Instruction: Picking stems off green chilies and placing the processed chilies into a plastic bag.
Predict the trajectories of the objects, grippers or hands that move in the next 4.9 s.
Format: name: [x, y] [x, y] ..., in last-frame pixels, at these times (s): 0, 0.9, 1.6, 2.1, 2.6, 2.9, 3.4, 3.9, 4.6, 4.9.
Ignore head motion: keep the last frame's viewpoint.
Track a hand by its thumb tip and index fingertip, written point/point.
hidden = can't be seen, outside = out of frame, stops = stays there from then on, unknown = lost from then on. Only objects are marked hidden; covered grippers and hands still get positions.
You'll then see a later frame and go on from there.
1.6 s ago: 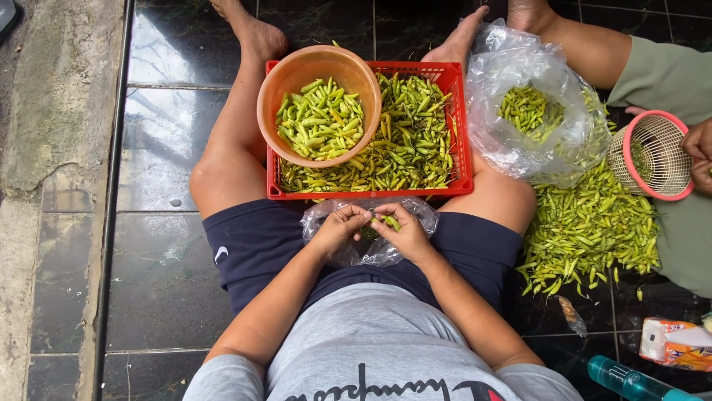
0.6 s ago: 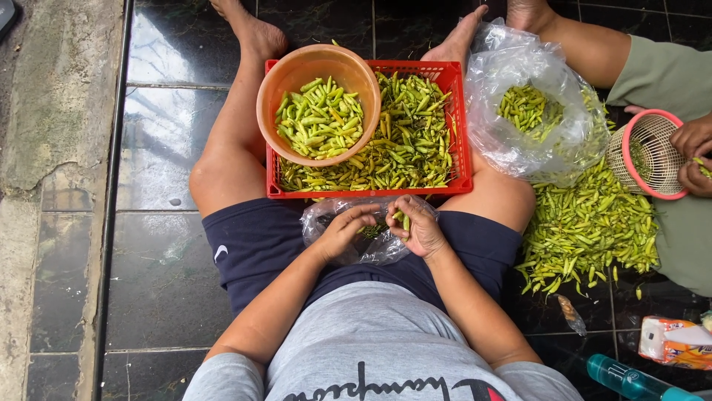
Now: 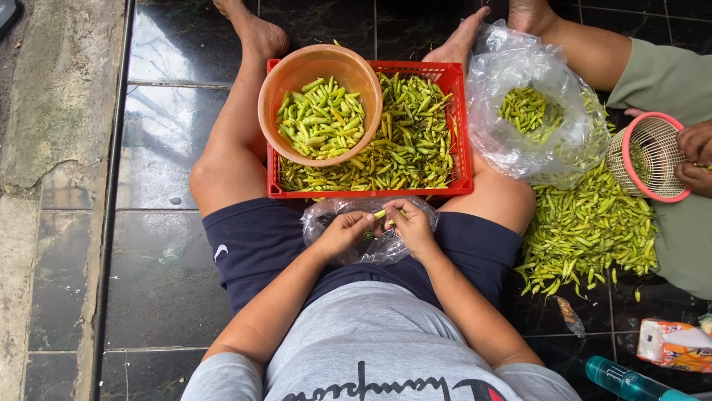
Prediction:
small bunch of green chilies: [383, 216] [407, 216] [379, 230] [387, 217] [389, 224] [390, 229] [391, 223] hidden hidden hidden
handful of green chilies: hidden hidden hidden hidden hidden hidden hidden hidden [411, 141] [385, 190]
left hand: [373, 214]/[378, 224] [371, 224]/[377, 239] [358, 204]/[380, 207] [371, 223]/[370, 219] [371, 225]/[374, 223] [373, 230]/[376, 229] [382, 235]/[386, 236] [374, 228]/[375, 229] [372, 237]/[380, 233] [364, 210]/[374, 210]
right hand: [387, 208]/[384, 205] [412, 191]/[404, 201] [370, 226]/[371, 219] [387, 210]/[388, 208] [382, 211]/[380, 212] [386, 211]/[382, 215] [388, 204]/[381, 208] [353, 78]/[360, 75] [418, 151]/[416, 137] [392, 195]/[388, 177]

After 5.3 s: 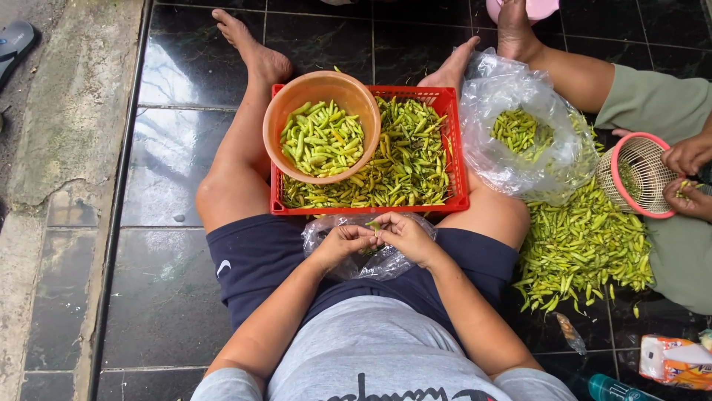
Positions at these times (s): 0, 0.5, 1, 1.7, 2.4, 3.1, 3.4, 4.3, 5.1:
handful of green chilies: [374, 226] [385, 227] [395, 223] [387, 229] [407, 217] [420, 172] [392, 229] [397, 219] [388, 188]
green chili: hidden hidden hidden hidden hidden [391, 164] [362, 213] [382, 223] hidden
left hand: [378, 241]/[379, 235] [376, 240]/[377, 238] [377, 243]/[379, 242] [372, 234]/[373, 234] [377, 254]/[375, 246] [375, 236]/[380, 232] [372, 224]/[375, 213] [373, 229]/[373, 231] [375, 249]/[373, 247]
right hand: [379, 234]/[374, 219] [383, 229]/[381, 221] [394, 228]/[390, 217] [381, 230]/[380, 227] [410, 206]/[404, 201] [405, 166]/[403, 162] [376, 225]/[372, 222] [389, 214]/[385, 212] [376, 188]/[378, 185]

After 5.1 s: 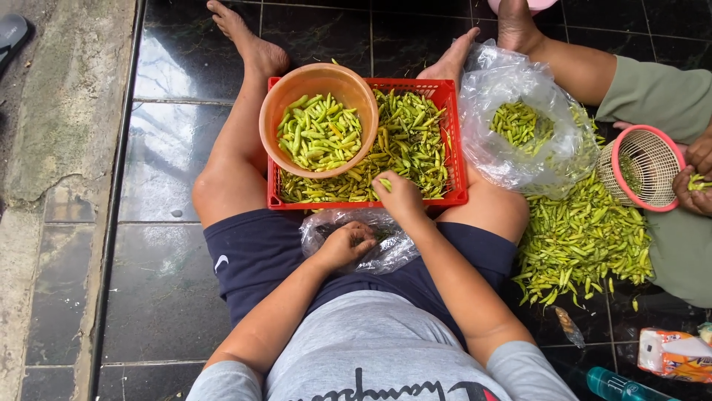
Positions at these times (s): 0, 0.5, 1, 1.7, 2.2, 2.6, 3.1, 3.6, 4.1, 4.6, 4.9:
handful of green chilies: [386, 184] [381, 209] [379, 232] [384, 183] [381, 185] [377, 201] [376, 234] [407, 227] [404, 223] [404, 221] [395, 222]
green chili: hidden hidden hidden hidden hidden hidden hidden hidden hidden [369, 183] [381, 222]
left hand: [373, 246]/[371, 243] [373, 227]/[375, 227] [371, 230]/[370, 231] [377, 243]/[374, 242] [370, 231]/[373, 229] [357, 216]/[360, 209] [365, 226]/[363, 229] [377, 251]/[375, 236] [360, 179]/[356, 177] [361, 196]/[359, 195] [374, 231]/[373, 230]
right hand: [374, 184]/[376, 181] [378, 210]/[380, 204] [380, 235]/[382, 230] [380, 186]/[382, 176] [380, 188]/[375, 181] [375, 201]/[372, 191] [376, 238]/[375, 227] [398, 215]/[397, 209] [398, 209]/[395, 210] [397, 210]/[397, 208] [386, 214]/[384, 213]

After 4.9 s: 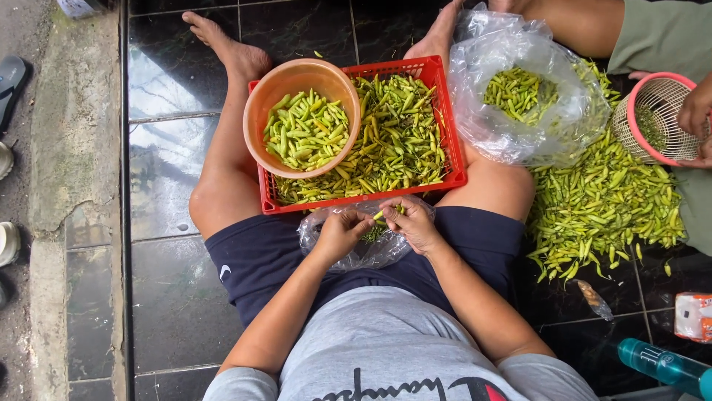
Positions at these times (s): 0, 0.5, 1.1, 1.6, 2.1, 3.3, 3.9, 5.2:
green chili: [378, 215] [386, 233] hidden hidden hidden hidden hidden hidden
left hand: [371, 226]/[371, 225] [378, 233]/[378, 232] [378, 235]/[377, 233] [359, 174]/[347, 175] [366, 210]/[362, 213] [361, 181]/[355, 179] [373, 227]/[368, 227] [365, 230]/[359, 230]
right hand: [384, 207]/[382, 205] [392, 198]/[386, 210] [389, 203]/[386, 210] [395, 198]/[388, 203] [382, 203]/[375, 201] [385, 205]/[379, 198] [381, 205]/[377, 207] [393, 197]/[390, 201]

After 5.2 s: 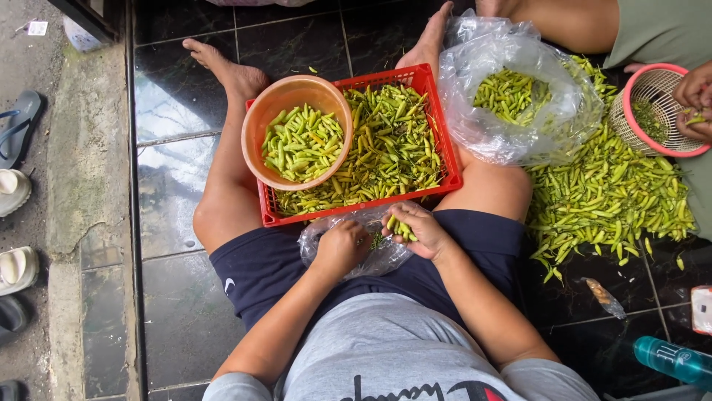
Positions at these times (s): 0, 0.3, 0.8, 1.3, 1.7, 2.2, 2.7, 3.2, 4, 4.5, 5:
left hand: [368, 241]/[362, 240] [381, 209]/[378, 199] [378, 182]/[365, 152] [358, 187]/[354, 188] [374, 224]/[375, 223] [373, 227]/[374, 228] [380, 235]/[381, 236] [373, 234]/[372, 234] [374, 241]/[374, 238] [370, 238]/[373, 237] [356, 212]/[353, 207]
right hand: [394, 206]/[391, 211] [384, 220]/[384, 219] [378, 226]/[376, 223] [375, 225]/[373, 219] [380, 213]/[379, 211] [378, 218]/[379, 218] [383, 220]/[378, 222] [379, 217]/[381, 217] [376, 220]/[376, 218] [375, 223]/[375, 224] [396, 204]/[390, 204]

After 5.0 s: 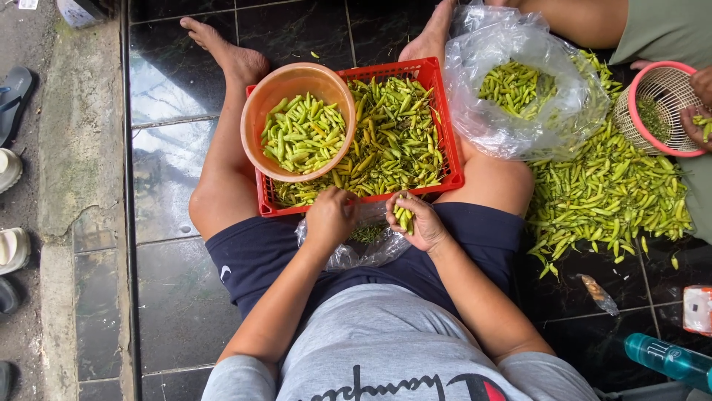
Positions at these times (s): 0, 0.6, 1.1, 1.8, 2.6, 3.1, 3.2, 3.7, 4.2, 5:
handful of green chilies: [404, 217] [398, 222] [395, 226] [403, 225] [413, 219] [410, 223] [409, 225] [399, 222] [383, 209] [388, 213]
green chili: hidden [355, 173] [370, 190] [384, 211] hidden hidden hidden hidden hidden hidden
left hand: [357, 205]/[353, 200] [353, 186]/[351, 189] [377, 209]/[377, 212] [381, 233]/[378, 235] [380, 246]/[369, 244] [382, 175]/[383, 171] [377, 173]/[378, 171] [357, 190]/[356, 191] [361, 193]/[362, 195] [366, 192]/[369, 195]
right hand: [398, 198]/[392, 198] [387, 201]/[383, 200] [383, 206]/[383, 206] [391, 210]/[390, 206] [410, 194]/[406, 204] [401, 202]/[406, 207] [400, 205]/[407, 208] [387, 204]/[387, 195] [372, 192]/[373, 192] [374, 201]/[372, 200]

